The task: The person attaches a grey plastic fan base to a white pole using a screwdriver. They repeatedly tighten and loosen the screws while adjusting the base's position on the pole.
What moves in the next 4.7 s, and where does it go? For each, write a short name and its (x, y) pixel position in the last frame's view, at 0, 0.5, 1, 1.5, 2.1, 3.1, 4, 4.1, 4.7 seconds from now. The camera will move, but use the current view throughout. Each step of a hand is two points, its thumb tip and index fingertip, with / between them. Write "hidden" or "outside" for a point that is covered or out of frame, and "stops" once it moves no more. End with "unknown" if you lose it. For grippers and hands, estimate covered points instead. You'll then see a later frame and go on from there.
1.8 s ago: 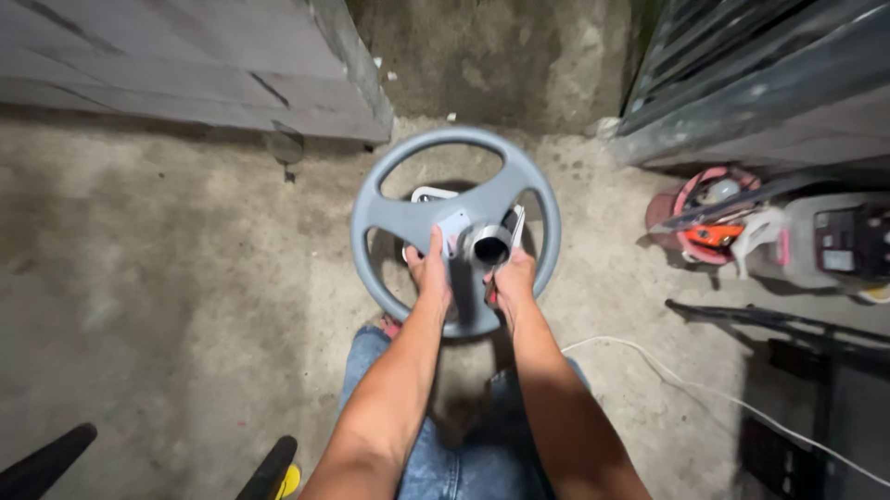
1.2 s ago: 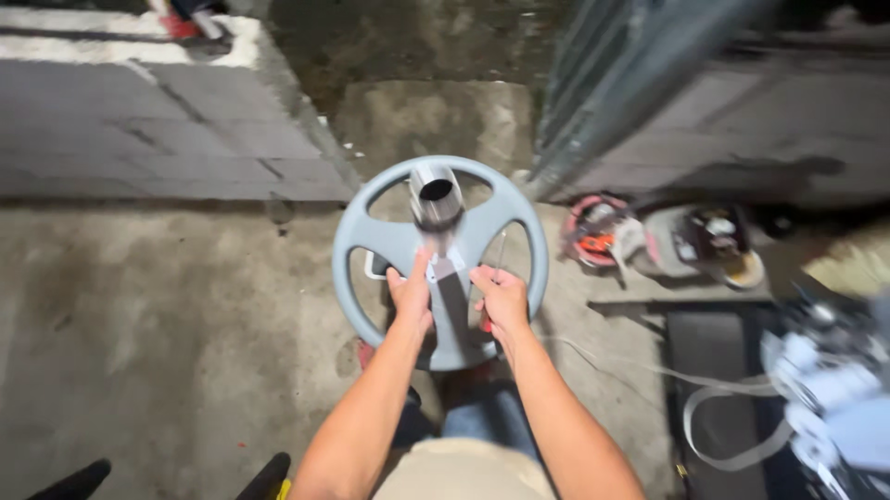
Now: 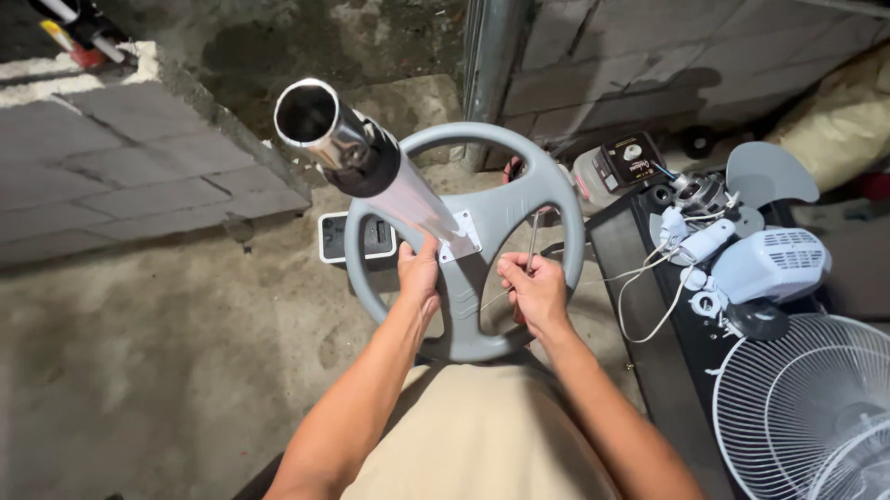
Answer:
grey fan base with white pole: (459, 239) (459, 222) (455, 216) (453, 210) (435, 214) (429, 221) (434, 213) (436, 212) (449, 203)
red-handled screwdriver: (527, 278) hidden hidden hidden hidden hidden hidden (655, 309) (655, 309)
left hand: (431, 230)/(429, 229) (432, 219)/(425, 215) (427, 210)/(420, 208) (423, 206)/(416, 202) (404, 208)/(399, 209) (400, 215)/(393, 212) (405, 207)/(398, 206) (405, 202)/(401, 203) (413, 181)/(411, 187)
right hand: (503, 263)/(501, 262) (617, 270)/(623, 273) (638, 274)/(645, 279) (625, 261)/(625, 262) (646, 261)/(652, 263) (629, 271)/(640, 265) (633, 270)/(643, 258) (614, 264)/(619, 255) (465, 209)/(464, 195)

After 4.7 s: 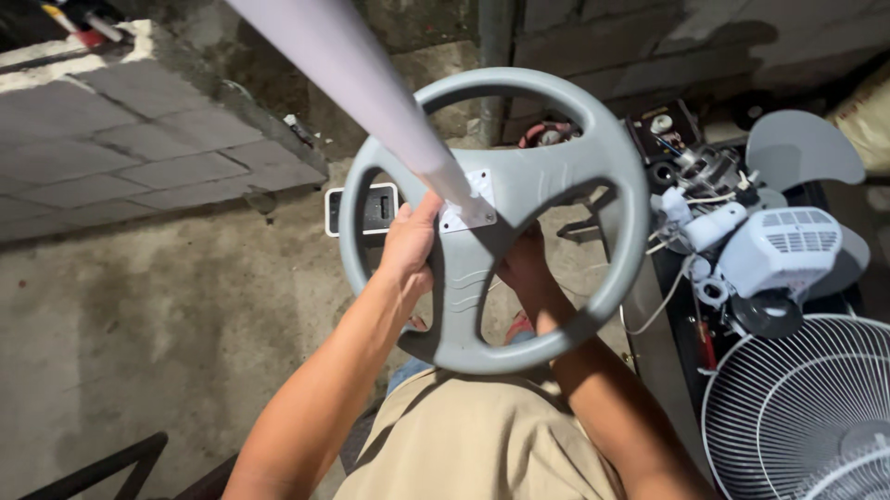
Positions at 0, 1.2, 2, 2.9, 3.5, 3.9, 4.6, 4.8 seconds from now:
right hand: (499, 220)/(499, 206) (486, 197)/(471, 195) (487, 212)/(466, 207) (487, 212)/(470, 208) (494, 212)/(479, 201) (490, 209)/(474, 205) (507, 176)/(492, 169) (503, 187)/(489, 183)

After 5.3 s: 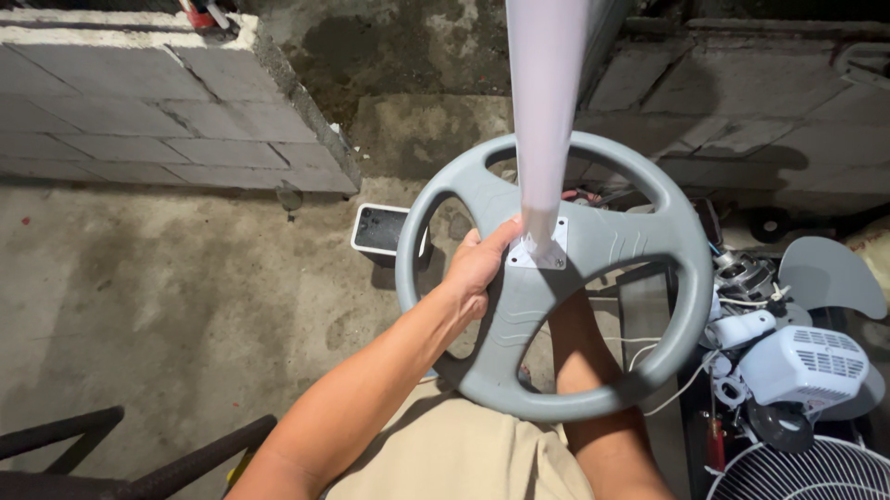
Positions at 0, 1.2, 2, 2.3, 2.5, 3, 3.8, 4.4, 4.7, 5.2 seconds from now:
grey fan base with white pole: (542, 257) (540, 252) (541, 252) (507, 234) (480, 223) (460, 239) (447, 247) stops
left hand: (519, 218)/(505, 229) (515, 214)/(506, 223) (514, 215)/(506, 219) (487, 199)/(461, 210) (465, 191)/(448, 204) (446, 212)/(434, 221) (435, 222)/(451, 230) (432, 223)/(446, 228) (432, 220)/(447, 226) (437, 218)/(456, 227)
right hand: (552, 226)/(540, 219) (544, 229)/(537, 224) (535, 231)/(531, 228) (576, 266)/(573, 263) (645, 292)/(656, 292) (512, 204)/(511, 200) (472, 254)/(474, 246) (467, 251)/(472, 238) (464, 257)/(465, 247) (474, 254)/(475, 242)

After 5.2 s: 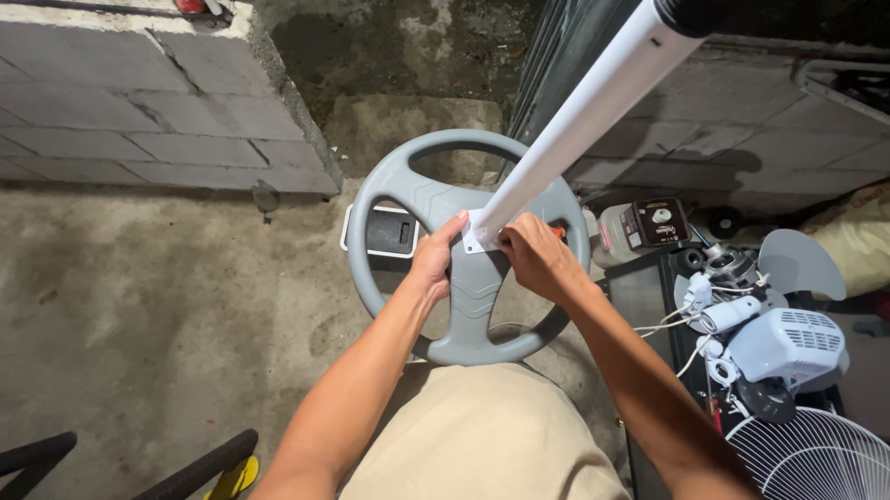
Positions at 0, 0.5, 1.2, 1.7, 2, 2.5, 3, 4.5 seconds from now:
grey fan base with white pole: (473, 240) (492, 241) (513, 235) (517, 232) (520, 236) (517, 238) (526, 245) (521, 200)
left hand: (463, 214)/(479, 223) (481, 215)/(493, 223) (501, 210)/(516, 216) (508, 209)/(520, 215) (509, 212)/(521, 219) (509, 216)/(518, 224) (515, 219)/(527, 229) (518, 206)/(488, 190)
right hand: (504, 248)/(508, 236) (519, 247)/(531, 233) (721, 317)/(726, 325) (715, 347)/(727, 357) (716, 356)/(735, 370) (705, 312)/(705, 313) (570, 213)/(572, 196) (536, 219)/(545, 208)

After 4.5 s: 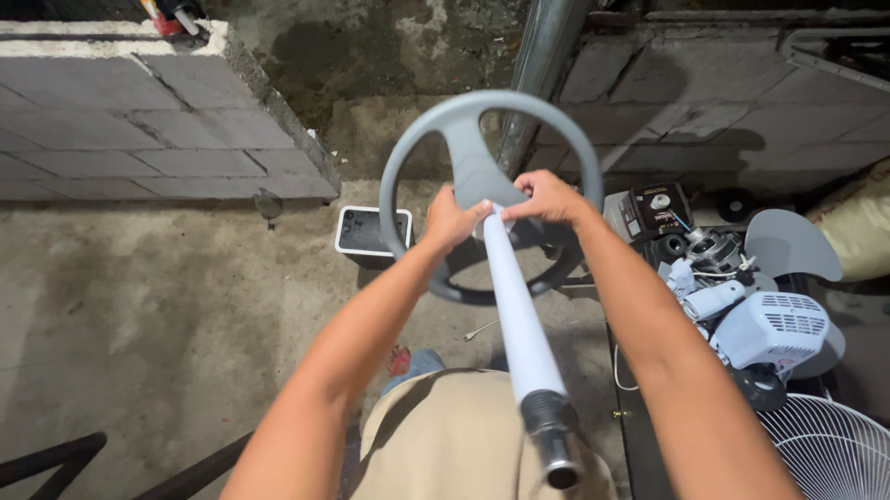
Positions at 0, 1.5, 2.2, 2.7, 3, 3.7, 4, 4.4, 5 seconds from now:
grey fan base with white pole: (491, 199) (477, 111) (470, 151) (468, 172) (470, 179) (479, 189) (482, 192) (483, 198) (487, 200)
left hand: (488, 205)/(459, 190) (441, 157)/(453, 147) (450, 197)/(459, 196) (461, 223)/(465, 209) (465, 228)/(469, 216) (475, 241)/(477, 226) (472, 235)/(476, 232) (469, 240)/(474, 237) (475, 245)/(477, 242)
right hand: (506, 217)/(516, 206) (476, 146)/(511, 132) (538, 251)/(528, 234) (506, 175)/(492, 151) (468, 199)/(471, 194) (473, 220)/(474, 217) (477, 219)/(478, 217) (476, 225)/(480, 223) (478, 227)/(484, 228)

